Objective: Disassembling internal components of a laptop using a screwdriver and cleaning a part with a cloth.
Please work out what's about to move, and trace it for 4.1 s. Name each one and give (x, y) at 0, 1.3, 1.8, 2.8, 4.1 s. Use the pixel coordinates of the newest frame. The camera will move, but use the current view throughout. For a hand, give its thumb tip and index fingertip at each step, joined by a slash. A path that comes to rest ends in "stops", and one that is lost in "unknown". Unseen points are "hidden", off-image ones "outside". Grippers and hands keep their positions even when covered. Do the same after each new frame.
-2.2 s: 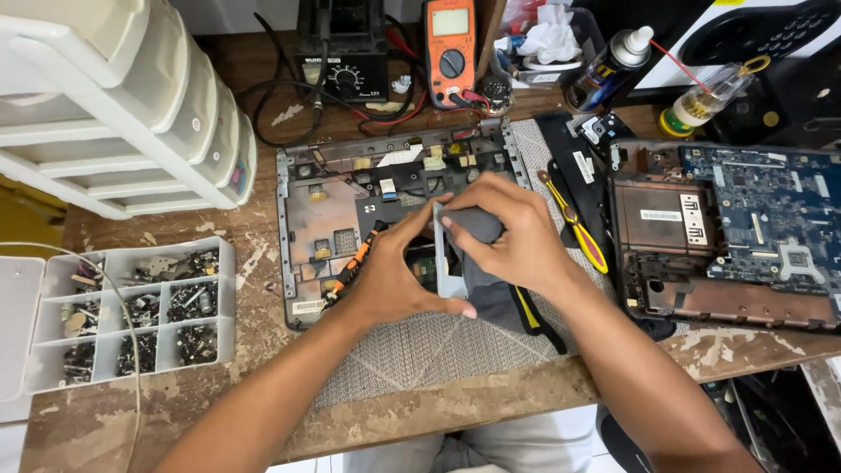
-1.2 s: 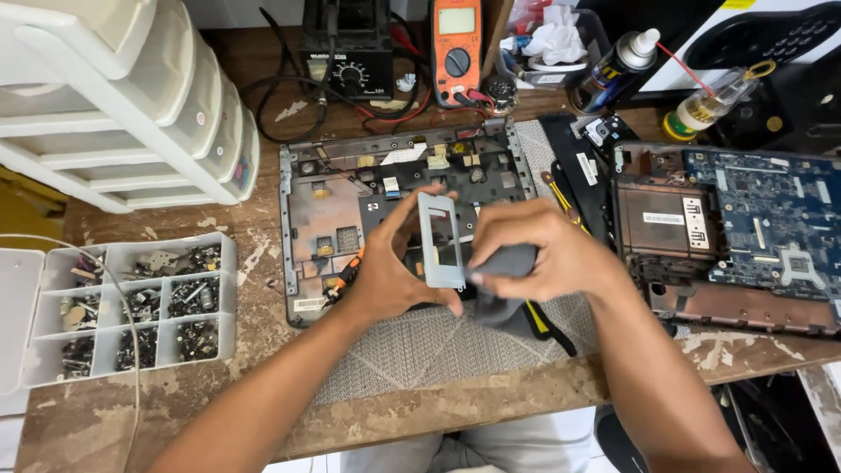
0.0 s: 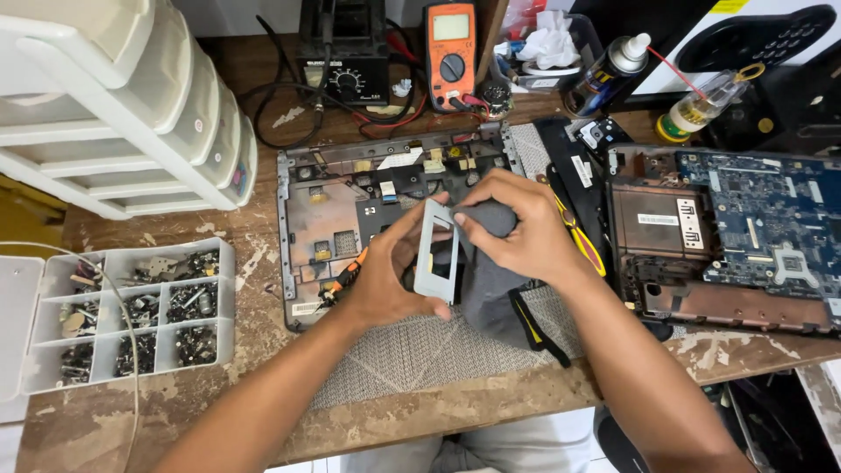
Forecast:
silver metal bracket: (438, 252) (444, 249) (443, 248) (436, 245) (458, 260)
gray cloth with yellow and black trim: (494, 276) (492, 284) (487, 293) (493, 274) (493, 262)
left hand: (455, 321)/(445, 195) (467, 311)/(450, 195) (463, 306)/(448, 195) (447, 307)/(439, 194) (462, 328)/(452, 212)
right hand: (460, 214)/(459, 208) (451, 243)/(443, 242) (448, 268)/(443, 264) (459, 225)/(455, 218) (462, 199)/(463, 195)

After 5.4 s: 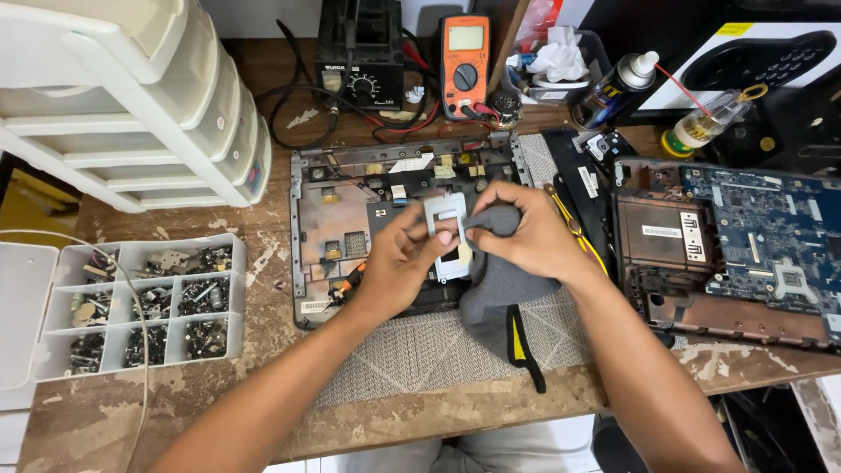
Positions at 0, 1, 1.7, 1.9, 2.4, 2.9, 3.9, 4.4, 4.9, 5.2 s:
silver metal bracket: (448, 238) (445, 265) (441, 248) (439, 250) (441, 243) (435, 233) (424, 221) (428, 217) (417, 213) (413, 211)
gray cloth with yellow and black trim: (502, 281) (483, 283) (492, 288) (487, 287) (487, 282) (481, 296) (482, 298) stops
left hand: (449, 239)/(442, 196) (442, 249)/(461, 217) (424, 229)/(451, 231) (424, 228)/(451, 235) (418, 225)/(441, 209) (421, 224)/(440, 203) (403, 217)/(419, 201) (413, 222)/(422, 206) (397, 214)/(404, 202) (394, 215)/(400, 209)
right hand: (476, 235)/(472, 218) (449, 230)/(451, 226) (471, 232)/(474, 221) (458, 225)/(461, 221) (470, 211)/(473, 212) (444, 241)/(442, 236) (447, 250)/(448, 243) (437, 268)/(440, 260) (462, 244)/(469, 239) (438, 249)/(443, 241)

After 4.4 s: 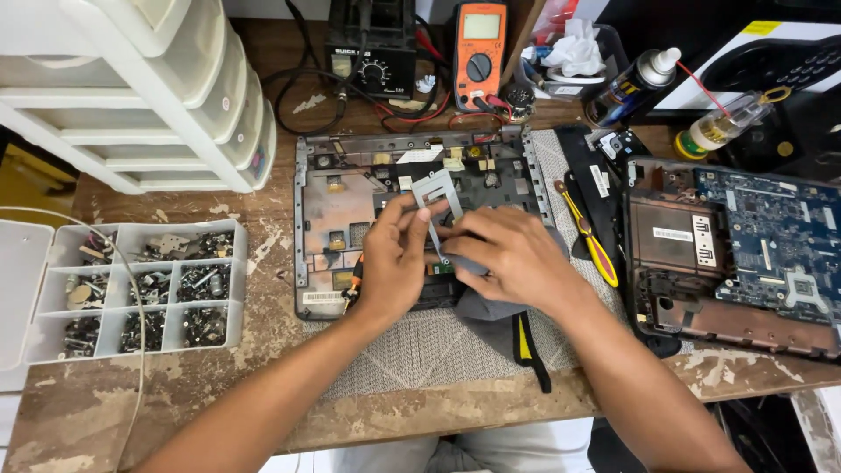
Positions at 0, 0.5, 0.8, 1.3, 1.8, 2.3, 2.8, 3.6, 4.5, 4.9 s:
silver metal bracket: (439, 210) (427, 205) (424, 203) (420, 203) (436, 214) (457, 240) (453, 241) (462, 257) (471, 248) (470, 249)
gray cloth with yellow and black trim: (497, 297) (500, 291) (496, 296) (494, 293) (493, 296) (497, 281) (498, 280) (501, 278) (510, 275) (507, 274)
left hand: (423, 214)/(433, 198) (407, 206)/(414, 193) (404, 206)/(410, 200) (401, 205)/(407, 203) (421, 215)/(428, 209) (444, 234)/(458, 218) (445, 231)/(455, 212) (455, 242)/(467, 228) (483, 312)/(468, 202) (482, 314)/(472, 202)
right hand: (446, 262)/(449, 255) (473, 239)/(481, 234) (447, 243)/(453, 235) (454, 241)/(455, 232) (454, 239)/(455, 234) (477, 211)/(477, 209) (486, 208)/(495, 214) (484, 206)/(493, 210) (481, 208)/(474, 204) (476, 212)/(472, 209)

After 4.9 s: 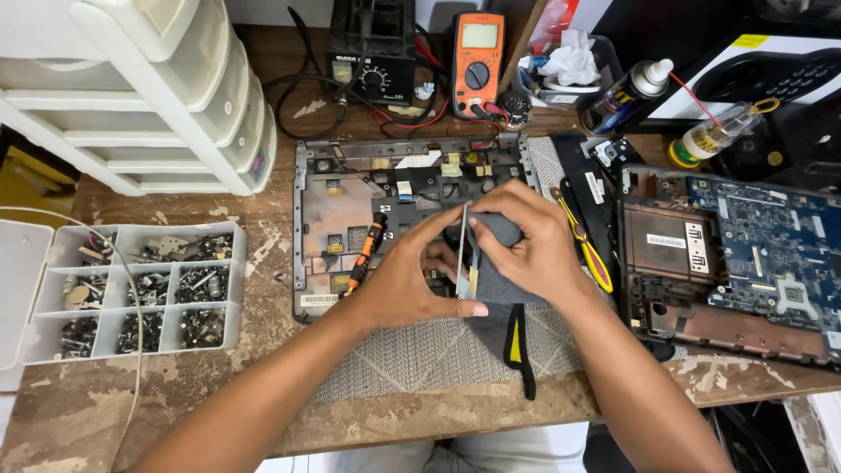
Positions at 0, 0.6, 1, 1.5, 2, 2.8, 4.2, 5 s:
left hand: (477, 318)/(468, 208) (478, 312)/(464, 208) (477, 305)/(461, 214) (476, 303)/(465, 218) (473, 309)/(466, 226) (480, 302)/(455, 191) (473, 315)/(468, 208) (474, 300)/(467, 203)
right hand: (472, 217)/(468, 214) (462, 264)/(455, 259) (467, 274)/(453, 277) (475, 259)/(470, 258) (464, 241)/(465, 241) (499, 193)/(497, 190) (481, 211)/(485, 207) (474, 229)/(477, 218)

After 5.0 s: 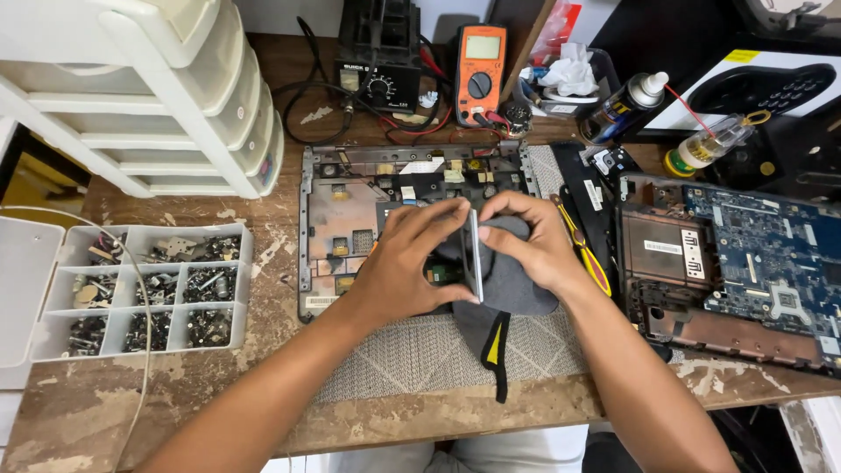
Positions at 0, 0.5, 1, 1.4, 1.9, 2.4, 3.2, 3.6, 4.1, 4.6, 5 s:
silver metal bracket: (474, 255) (462, 239) (446, 218) (446, 219) (440, 206) (442, 211) (438, 215) (426, 210) (458, 244) (450, 241) (450, 248)
gray cloth with yellow and black trim: (506, 280) (497, 289) (503, 276) (504, 273) (499, 275) (499, 283) (485, 290) (502, 280) (496, 282) stops
left hand: (477, 302)/(471, 207) (476, 291)/(445, 188) (468, 258)/(431, 174) (462, 259)/(429, 176) (459, 257)/(416, 162) (428, 220)/(416, 171) (437, 229)/(432, 215) (420, 221)/(416, 209) (458, 259)/(463, 217) (442, 248)/(457, 231) (444, 249)/(457, 231)
right hand: (478, 233)/(480, 223) (470, 261)/(467, 254) (528, 211)/(494, 192) (534, 206)/(513, 183) (484, 235)/(486, 196) (474, 232)/(478, 222) (452, 245)/(458, 241) (486, 215)/(491, 210) (474, 219)/(479, 215) (481, 216)/(488, 214) (480, 220)/(486, 216)

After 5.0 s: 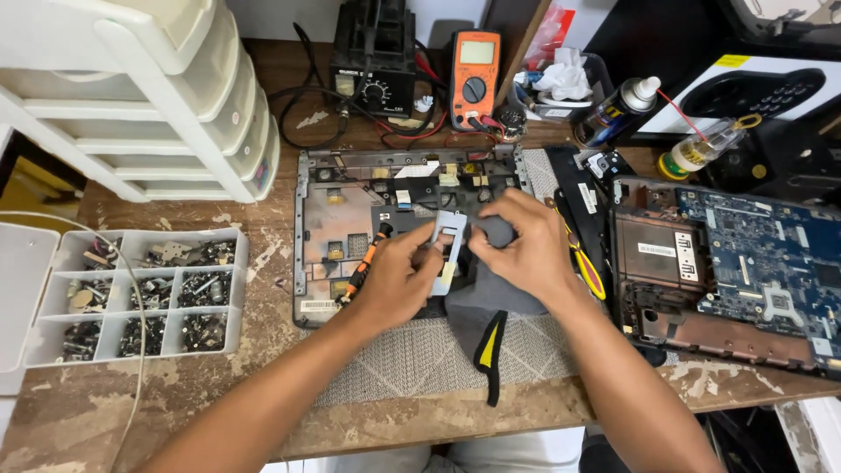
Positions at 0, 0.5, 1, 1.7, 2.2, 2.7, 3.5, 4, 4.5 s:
silver metal bracket: (445, 251) (455, 259) (447, 260) (445, 253) (449, 255) (457, 258) (461, 259) (445, 242) (438, 240)
left hand: (439, 252)/(453, 234) (450, 263)/(470, 234) (444, 262)/(461, 230) (435, 251)/(454, 230) (441, 253)/(457, 228) (483, 323)/(467, 203) (474, 334)/(464, 212) (476, 311)/(449, 195) (470, 303)/(446, 199)
right hand: (475, 224)/(481, 220) (466, 223)/(473, 223) (462, 229)/(468, 225) (480, 214)/(488, 211) (471, 227)/(474, 224) (465, 224)/(465, 217) (467, 224)/(469, 219) (455, 266)/(456, 263) (460, 272)/(450, 274)

